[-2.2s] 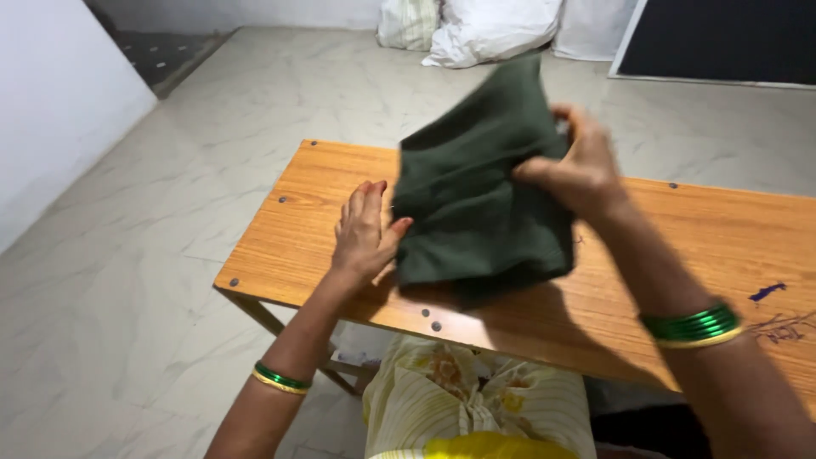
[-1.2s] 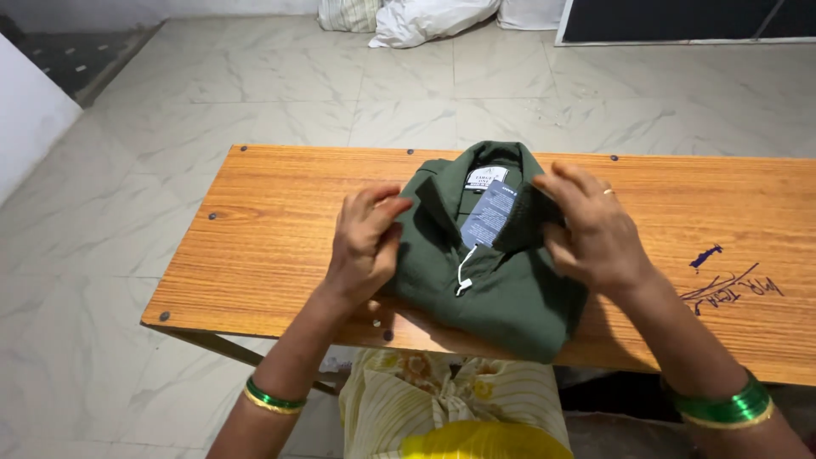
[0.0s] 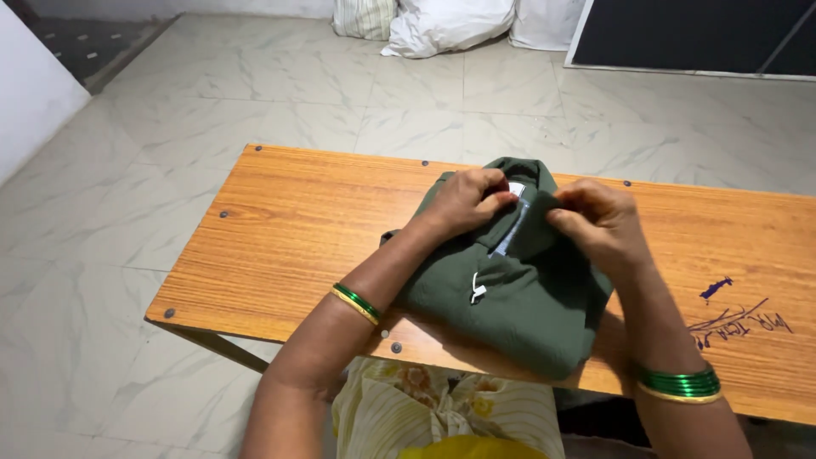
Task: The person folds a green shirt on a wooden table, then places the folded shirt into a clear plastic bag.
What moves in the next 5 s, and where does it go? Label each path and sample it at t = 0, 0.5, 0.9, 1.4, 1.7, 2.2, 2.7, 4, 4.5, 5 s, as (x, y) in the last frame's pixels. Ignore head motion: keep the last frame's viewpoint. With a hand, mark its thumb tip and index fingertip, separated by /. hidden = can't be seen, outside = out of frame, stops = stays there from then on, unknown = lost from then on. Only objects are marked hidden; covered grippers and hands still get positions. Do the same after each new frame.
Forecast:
left hand: (510, 195)/(501, 191) (447, 210)/(463, 195) (442, 212)/(474, 208) (459, 215)/(474, 209) (483, 224)/(497, 216) (517, 215)/(515, 216) (507, 228)/(512, 214) (492, 227)/(498, 224) (481, 218)/(488, 183) (301, 389)/(278, 390)
right hand: (555, 219)/(551, 208) (589, 254)/(572, 247) (560, 258)/(542, 234) (566, 258)/(545, 243) (551, 255)/(537, 237) (560, 260)/(541, 246) (559, 259)/(544, 245) (529, 236)/(526, 210) (473, 285)/(480, 230) (472, 286)/(474, 233)

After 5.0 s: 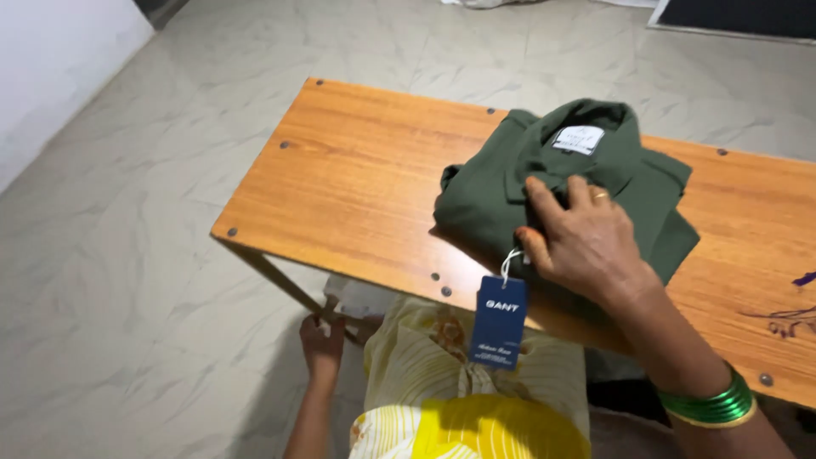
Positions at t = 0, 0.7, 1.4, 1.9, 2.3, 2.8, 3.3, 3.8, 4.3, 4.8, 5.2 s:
clear plastic bag: (357, 300) (359, 293) (330, 343) (294, 402) (339, 327) (468, 216) (385, 213) (399, 136) (361, 123) (338, 129) (402, 131)
left hand: (339, 322)/(319, 320) (362, 278)/(333, 277) (274, 389)/(284, 383) outside (232, 426)/(239, 365) (404, 307)/(404, 285) (336, 272)/(344, 257) (184, 345)/(140, 274) (332, 162)/(328, 123) (304, 276)/(296, 244) (242, 298)/(256, 272)
right hand: (523, 235)/(533, 181) (527, 226)/(535, 181) (506, 311)/(526, 264) (398, 425)/(402, 312) (535, 332)/(521, 312) (632, 319)/(593, 271) (454, 315)/(492, 234) (493, 84)/(501, 80) (430, 208)/(422, 190) (400, 42)/outside (405, 44)/(368, 3)

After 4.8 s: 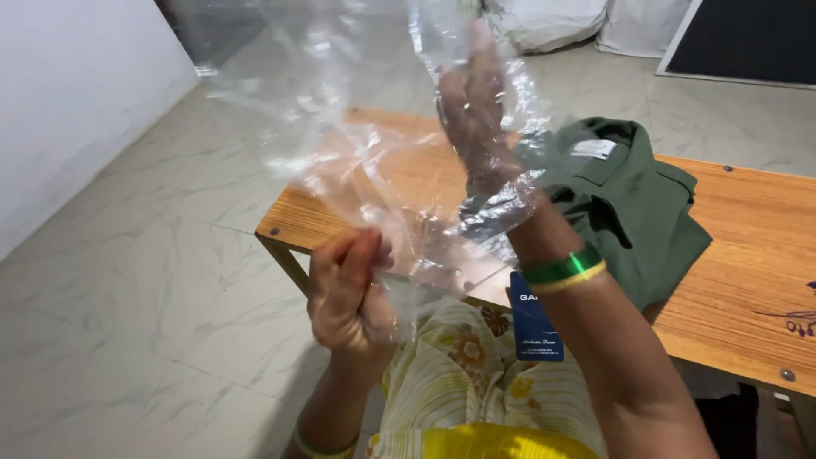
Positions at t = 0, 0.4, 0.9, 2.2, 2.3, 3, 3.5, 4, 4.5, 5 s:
clear plastic bag: (395, 147) (446, 154) (399, 147) (428, 171) (392, 160) (400, 207) (431, 231) (429, 232) (418, 236) (376, 203)
left hand: (368, 265)/(371, 229) (312, 283)/(321, 264) (274, 89)/(284, 104) (272, 61)/(271, 77) (228, 65)/(230, 77) (205, 113)/(208, 114) (258, 146)/(262, 154) (247, 170)/(252, 171) (289, 148)/(269, 119) (355, 166)/(345, 141)
right hand: (449, 79)/(471, 21) (453, 81)/(428, 47) (389, 211)/(363, 184) (413, 266)/(395, 232) (413, 266)/(396, 233) (378, 102)/(367, 51) (399, 149)/(399, 105) (342, 280)/(301, 256) (347, 224)/(342, 193) (556, 276)/(537, 258)

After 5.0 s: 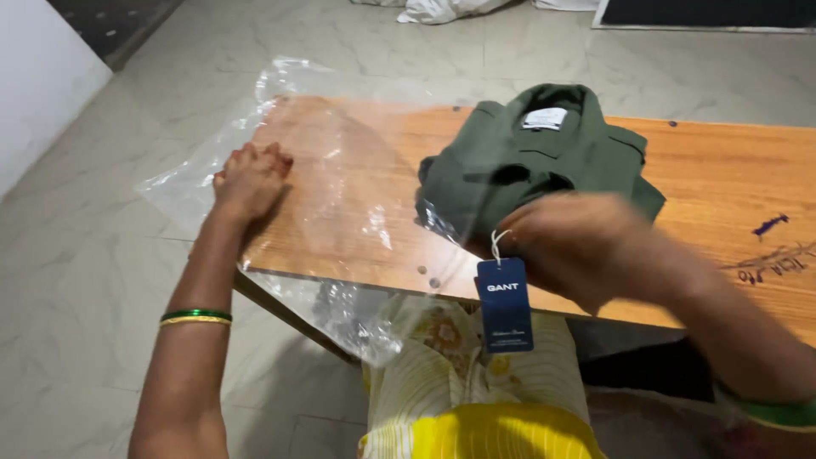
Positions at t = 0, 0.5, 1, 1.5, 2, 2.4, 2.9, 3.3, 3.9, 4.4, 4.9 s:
green collared shirt with tag: (538, 185) (571, 191) (616, 210) (648, 207) (680, 208) (679, 225) (679, 218) (679, 213) (635, 229) (591, 203) (650, 157)
clear plastic bag: (325, 204) (349, 193) (349, 192) (374, 172) (402, 174) (403, 183) (392, 183) (371, 181) (435, 169) (472, 144) (612, 145)
left hand: (293, 172)/(277, 145) (345, 176)/(341, 139) (438, 238)/(406, 179) (509, 212)/(501, 153) (601, 261)/(575, 213) (576, 255)/(559, 220) (578, 229)/(547, 170) (497, 179)/(487, 173) (562, 123)/(552, 124) (696, 161)/(673, 166) (469, 309)/(406, 253)
right hand: (518, 274)/(497, 258) (615, 274)/(605, 228) (684, 210)/(740, 171) (704, 194)/(721, 152) (698, 172)/(688, 124) (619, 201)/(644, 122) (621, 218)/(634, 147) (643, 208)/(648, 149) (607, 248)/(593, 187) (584, 148)/(596, 134) (651, 140)/(690, 57)

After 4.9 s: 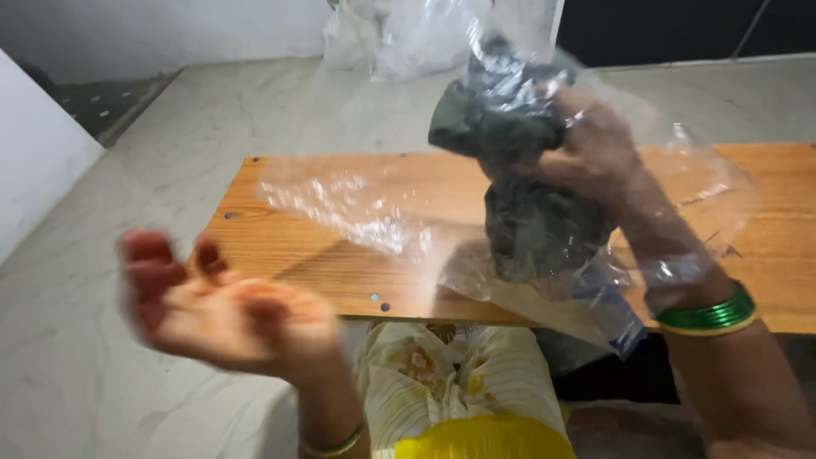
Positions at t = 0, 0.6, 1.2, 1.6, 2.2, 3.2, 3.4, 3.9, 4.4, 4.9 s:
green collared shirt with tag: (529, 172) (508, 206) (486, 181) (470, 197) (464, 198) (468, 188) (461, 187) (453, 190) (475, 190) (466, 192)
clear plastic bag: (491, 166) (490, 189) (541, 228) (507, 262) (497, 256) (475, 247) (473, 245) (480, 245) (497, 248) (480, 255)
left hand: (314, 294)/(264, 257) (264, 199)/(355, 150) (438, 244)/(488, 220) (331, 307)/(337, 285) (379, 318)/(373, 269) (433, 358)/(420, 299) (420, 353)/(419, 301) (428, 354)/(432, 302) (411, 374)/(433, 338) (331, 353)/(346, 307)
right hand: (513, 158)/(527, 93) (508, 194)/(491, 132) (469, 165)/(483, 111) (435, 172)/(437, 147) (472, 188)/(468, 168) (374, 220)/(376, 193) (436, 173)/(429, 163) (491, 162)/(490, 144) (472, 264)/(467, 210) (603, 245)/(592, 214)

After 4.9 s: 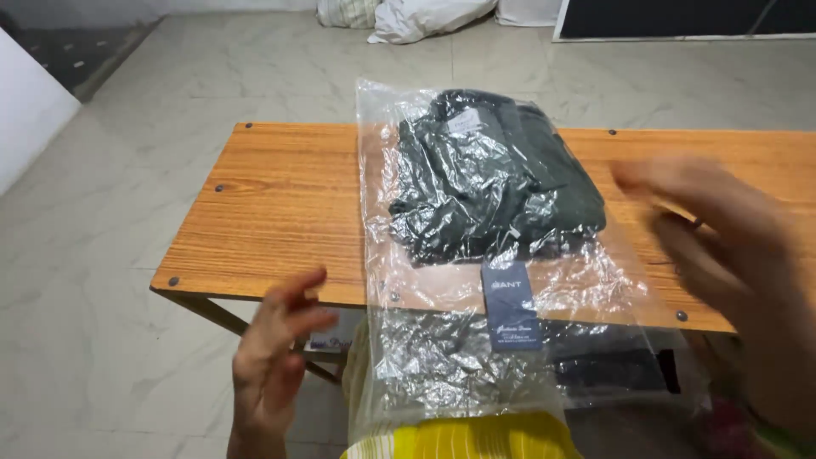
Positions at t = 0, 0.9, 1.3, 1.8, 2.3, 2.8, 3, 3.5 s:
green collared shirt with tag: (491, 181) (491, 181) (487, 193) (482, 178) (461, 195) stops
clear plastic bag: (491, 249) (478, 238) (479, 222) (476, 233) (471, 242) (454, 223) (455, 221) (452, 210)
left hand: (329, 363)/(345, 309) (384, 390)/(413, 331) (353, 296)/(367, 302) (367, 287)/(373, 259) (389, 344)/(395, 318) (361, 274)/(362, 269) (366, 274)/(366, 267) (455, 333)/(449, 266)
right hand: (631, 247)/(620, 210) (625, 339)/(603, 308) (624, 281)/(610, 282) (608, 268)/(628, 219) (622, 309)/(605, 286) (575, 258)/(583, 218) (538, 299)/(525, 283) (485, 330)/(471, 255)

